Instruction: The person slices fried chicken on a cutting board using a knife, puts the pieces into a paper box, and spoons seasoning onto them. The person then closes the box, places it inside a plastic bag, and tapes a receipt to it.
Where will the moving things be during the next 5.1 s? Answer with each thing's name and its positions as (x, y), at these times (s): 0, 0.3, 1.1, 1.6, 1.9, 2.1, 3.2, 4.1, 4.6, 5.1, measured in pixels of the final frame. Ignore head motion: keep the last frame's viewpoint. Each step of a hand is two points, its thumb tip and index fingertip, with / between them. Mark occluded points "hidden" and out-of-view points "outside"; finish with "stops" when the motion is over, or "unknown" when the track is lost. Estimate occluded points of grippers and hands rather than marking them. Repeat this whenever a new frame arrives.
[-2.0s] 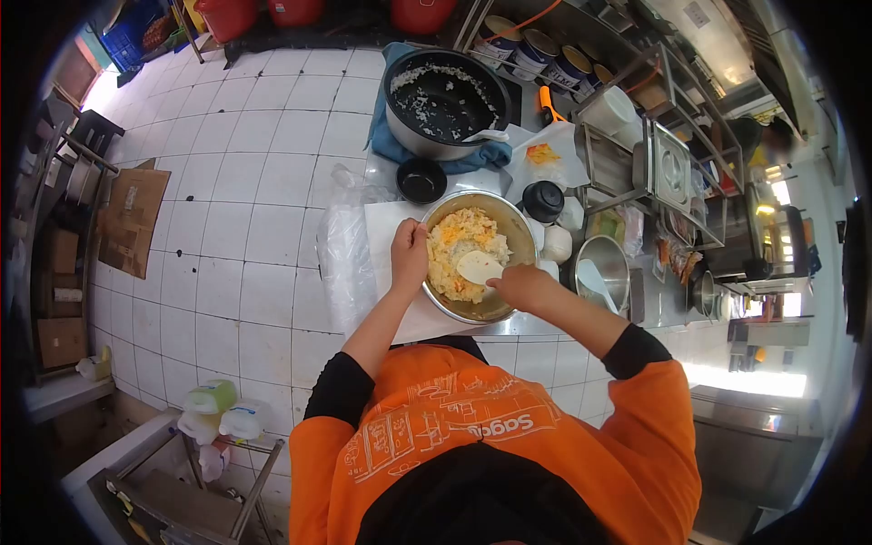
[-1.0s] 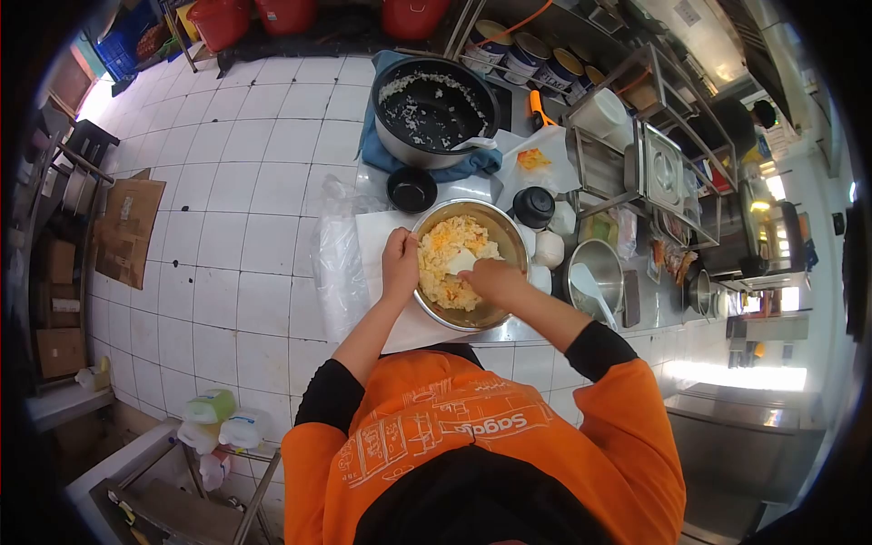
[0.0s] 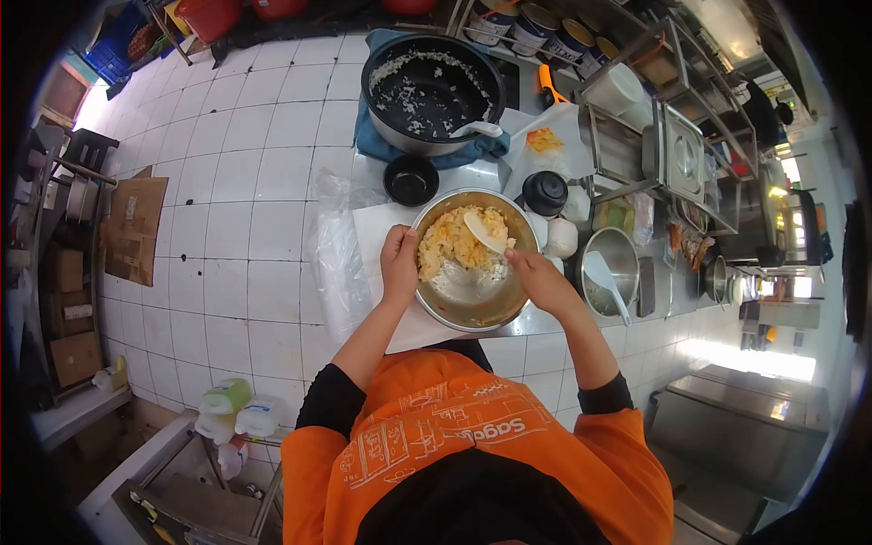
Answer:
white rice paddle: (486, 233) (463, 259) (482, 270) (488, 248) (501, 296) (482, 292) (658, 379) hidden hidden hidden
left hand: (412, 231)/(416, 244) (412, 229)/(416, 242) (410, 232)/(412, 246) (410, 232)/(412, 246) (410, 231)/(413, 247) (410, 231)/(411, 247) (677, 377)/(688, 365) (700, 363)/(698, 363) (683, 330)/(681, 329) (662, 281)/(665, 274)
right hand: (507, 260)/(507, 264) (477, 287)/(472, 288) (466, 298)/(470, 287) (465, 274)/(474, 275) (481, 302)/(497, 303) (459, 286)/(471, 293) (599, 419)/(592, 416) (602, 438)/(598, 436) (663, 394)/(658, 392) (665, 310)/(661, 310)

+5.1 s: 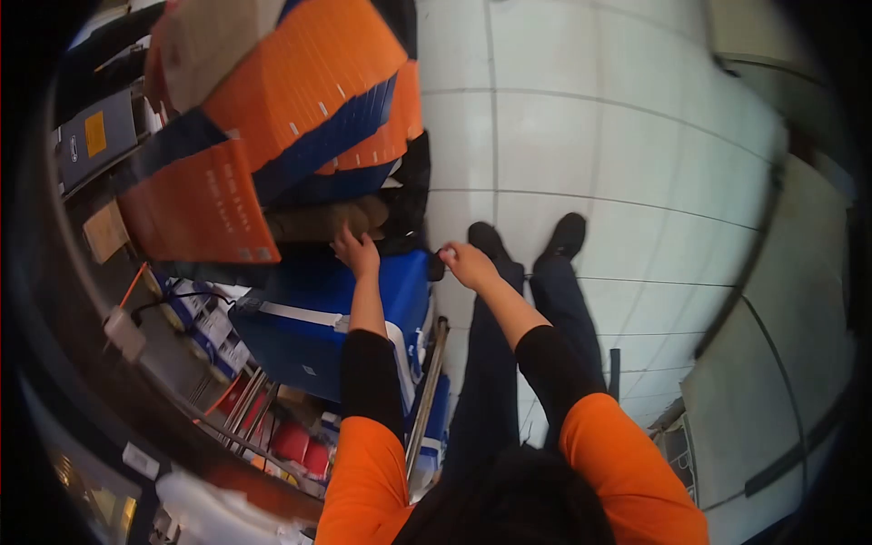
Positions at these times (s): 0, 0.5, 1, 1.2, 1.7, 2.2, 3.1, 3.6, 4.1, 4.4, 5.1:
brown paper box: (365, 214) (362, 228) (677, 255) (772, 251) hidden hidden hidden hidden hidden hidden hidden
left hand: (365, 234)/(343, 220) (361, 221)/(340, 214) (468, 236)/(454, 220) (652, 341)/(677, 314) (215, 520)/(156, 496) unknown
right hand: (441, 254)/(445, 251) (373, 216)/(375, 215) (691, 259)/(687, 254) (795, 252)/(789, 243) unknown

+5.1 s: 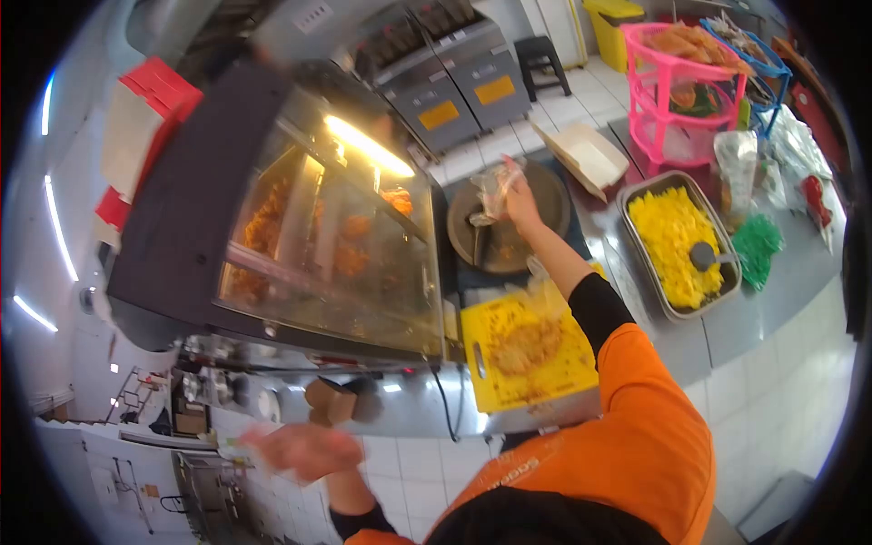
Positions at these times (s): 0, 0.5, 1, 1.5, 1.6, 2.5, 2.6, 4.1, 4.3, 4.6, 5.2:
spare clear plastic glove: (542, 286) (542, 286) (542, 286) (542, 286) (542, 286) (542, 286) (542, 286) (595, 316) (573, 326) (548, 306) (566, 308)
left hand: (327, 430)/(293, 435) (528, 397)/(531, 387) (540, 408)/(543, 399) (527, 407)/(517, 393) (520, 396)/(514, 386) (545, 402)/(544, 398) (543, 401)/(544, 395) (508, 387)/(484, 365) (501, 383)/(474, 366) (505, 387)/(475, 369) (513, 389)/(486, 369)
right hand: (503, 178)/(502, 163) (551, 364)/(535, 364) (572, 358)/(529, 328) (508, 417)/(490, 385) (526, 425)/(504, 410) (553, 346)/(528, 324) (551, 346)/(522, 330) (604, 324)/(601, 323) (579, 327)/(574, 323) (563, 311)/(560, 305) (579, 334)/(569, 328)

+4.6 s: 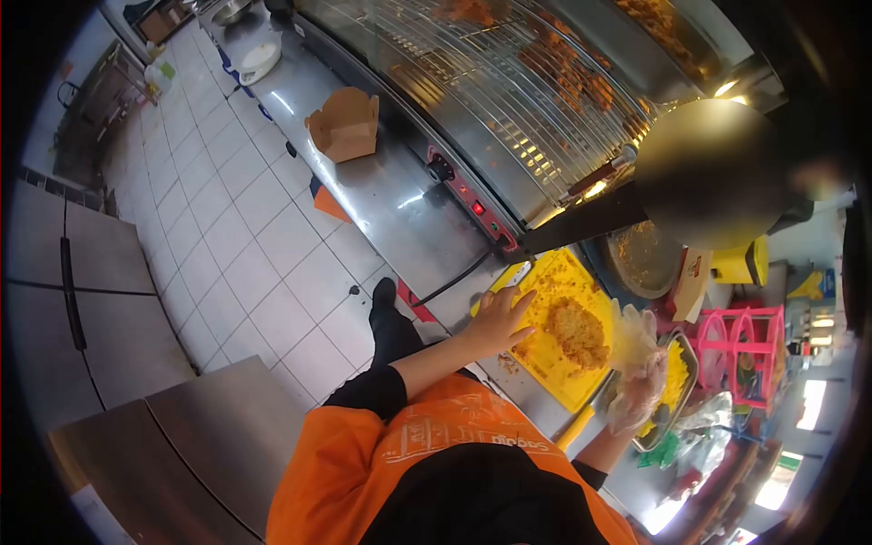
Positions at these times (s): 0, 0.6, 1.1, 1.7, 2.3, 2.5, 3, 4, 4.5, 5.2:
spare clear plastic glove: (632, 334) (624, 344) (610, 352) (657, 253) stops
fried chicken fillet: (576, 332) (576, 332) (576, 332) (586, 329) (649, 344) (662, 345) (678, 354) (561, 350) stops
yellow-handled knife: (583, 418) (583, 418) (583, 418) (583, 418) (583, 418) (583, 418) (583, 418) (611, 385) (611, 392) (545, 379)
left hand: (530, 329)/(533, 291) (528, 336)/(534, 299) (537, 337)/(547, 303) (524, 336)/(535, 299) (519, 320)/(530, 286) (522, 322)/(532, 288) (517, 324)/(532, 297) (576, 309)/(590, 286) (592, 295)/(600, 265) (634, 352)/(640, 356)
right hand: (655, 360)/(654, 353) (630, 376)/(628, 363) (648, 373)/(652, 361) (574, 329)/(599, 298) (679, 363)/(675, 325) (691, 369)/(692, 329) (707, 392)/(715, 348) (586, 427)/(598, 425) (591, 433)/(585, 437) (539, 420)/(541, 428)

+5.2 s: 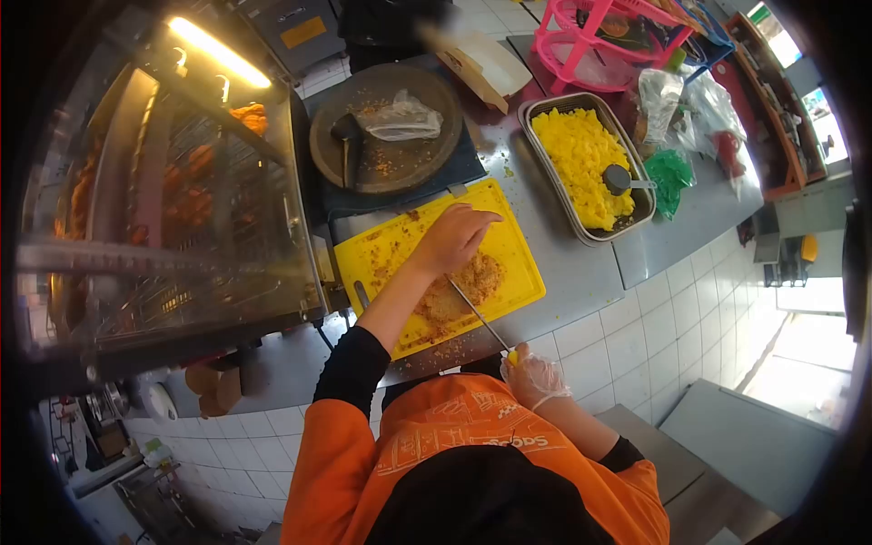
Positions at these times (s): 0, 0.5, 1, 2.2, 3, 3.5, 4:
yellow-handled knife: (480, 317) (477, 315) (484, 308) (493, 290) (504, 280) (499, 293) (460, 319)
left hand: (486, 225)/(496, 217) (479, 224)/(487, 216) (487, 211)/(495, 201) (481, 201)/(480, 189) (495, 183)/(492, 175) (497, 181)/(501, 165) (452, 210)/(457, 199)
right hand: (505, 363)/(520, 357) (498, 358)/(507, 357) (508, 359)/(521, 344) (523, 326)/(535, 321) (539, 322)/(548, 310) (523, 345)/(536, 331) (484, 364)/(498, 357)

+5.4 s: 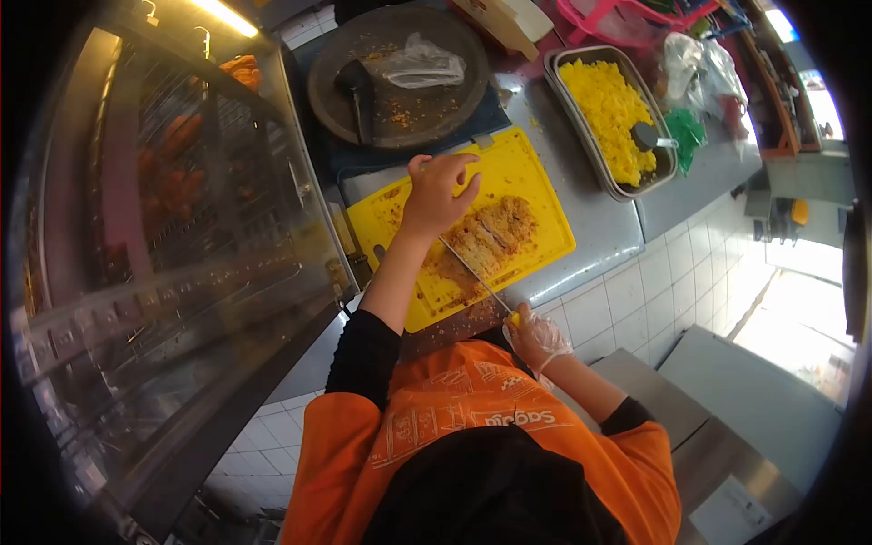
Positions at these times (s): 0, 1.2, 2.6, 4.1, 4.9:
brown paper box: (236, 399) (236, 399) (236, 399) (236, 399) (227, 421)
fried chicken fillet: (484, 240) (490, 236) (482, 240) (476, 241) (466, 232)
yellow-handled knife: (480, 279) (536, 212) (497, 247) (529, 191) (529, 191)
left hand: (479, 179)/(476, 162) (465, 279)/(453, 252) (452, 158)/(451, 148) (286, 402)/(244, 427) (264, 405)/(217, 419)
right hand: (506, 326)/(519, 317) (570, 266)/(584, 263) (547, 283)/(556, 268) (497, 300)/(506, 235) (480, 272)/(497, 226)

